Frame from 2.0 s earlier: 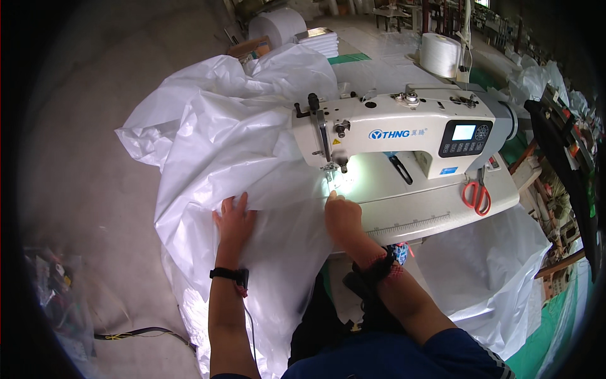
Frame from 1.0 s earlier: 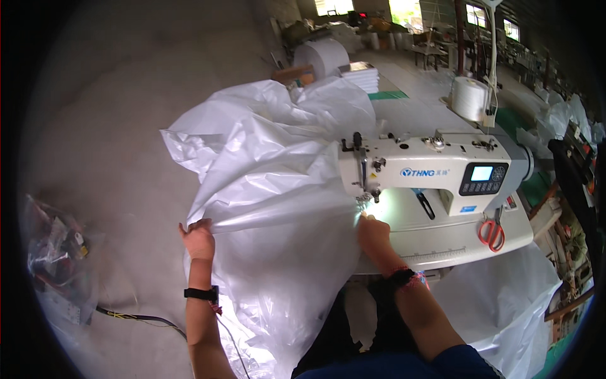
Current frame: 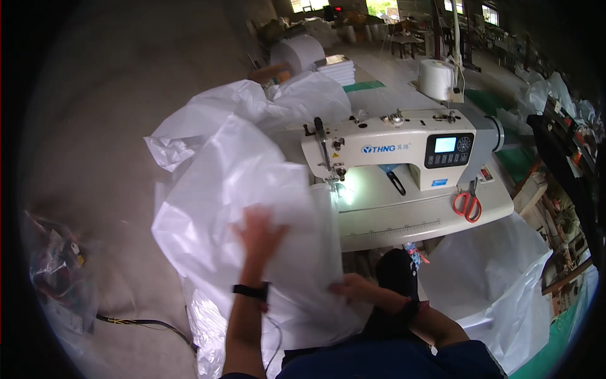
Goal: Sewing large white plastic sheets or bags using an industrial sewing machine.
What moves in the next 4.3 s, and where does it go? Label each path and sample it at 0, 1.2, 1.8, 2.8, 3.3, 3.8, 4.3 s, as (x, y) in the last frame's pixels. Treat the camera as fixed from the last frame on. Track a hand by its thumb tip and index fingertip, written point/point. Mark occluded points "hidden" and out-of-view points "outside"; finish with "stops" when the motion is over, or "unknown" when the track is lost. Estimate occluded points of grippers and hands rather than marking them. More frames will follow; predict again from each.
large white plastic sheet: (248, 204) (249, 197) (256, 205) (251, 214) stops
left hand: (284, 229)/(267, 212) (227, 233)/(226, 221) (262, 246)/(255, 230) (279, 276)/(280, 271) (310, 292)/(308, 292) (324, 293)/(324, 289) (333, 297)/(330, 296)
right hand: (333, 290)/(331, 292) (294, 256)/(299, 246) (317, 317)/(315, 313) (313, 295)/(312, 283) (321, 300)/(317, 296) (332, 276)/(342, 263) (339, 268)/(336, 269)

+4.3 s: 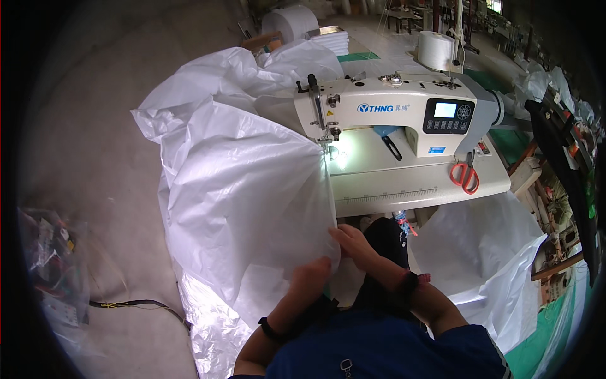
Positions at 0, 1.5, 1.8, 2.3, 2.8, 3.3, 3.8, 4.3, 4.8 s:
large white plastic sheet: (242, 180) (237, 172) (236, 171) (233, 170) (232, 174) (238, 170) (232, 171) (234, 180) (232, 177)
left hand: (326, 266)/(323, 265) (320, 167)/(325, 162) (321, 169)/(325, 161) (319, 170)/(324, 163) (315, 181)/(320, 172) (332, 226)/(325, 228) (312, 248)/(307, 250) (327, 256)/(321, 258) (319, 254)/(317, 252)
right hand: (332, 235)/(328, 236) (333, 169)/(339, 166) (329, 169)/(336, 166) (328, 163)/(330, 164) (327, 171)/(331, 169) (334, 252)/(335, 241) (267, 267)/(268, 267) (328, 189)/(333, 189) (334, 206)/(337, 192)

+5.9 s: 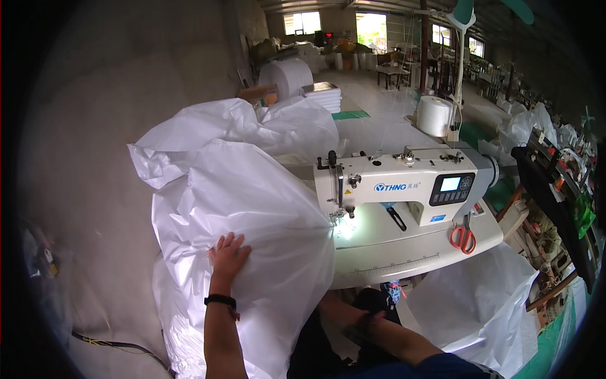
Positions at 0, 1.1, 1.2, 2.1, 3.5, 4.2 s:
large white plastic sheet: (243, 223) (237, 223) (235, 230) (240, 258) (239, 248) (231, 267)
left hand: (249, 250)/(242, 238) (223, 251)/(222, 238) (221, 262)/(219, 248) (302, 329)/(290, 317) (255, 357)/(245, 355) (230, 348)/(234, 342)
right hand: (311, 306)/(305, 295) (266, 362)/(247, 352) (280, 375)/(263, 367) (276, 363)/(276, 358) outside outside

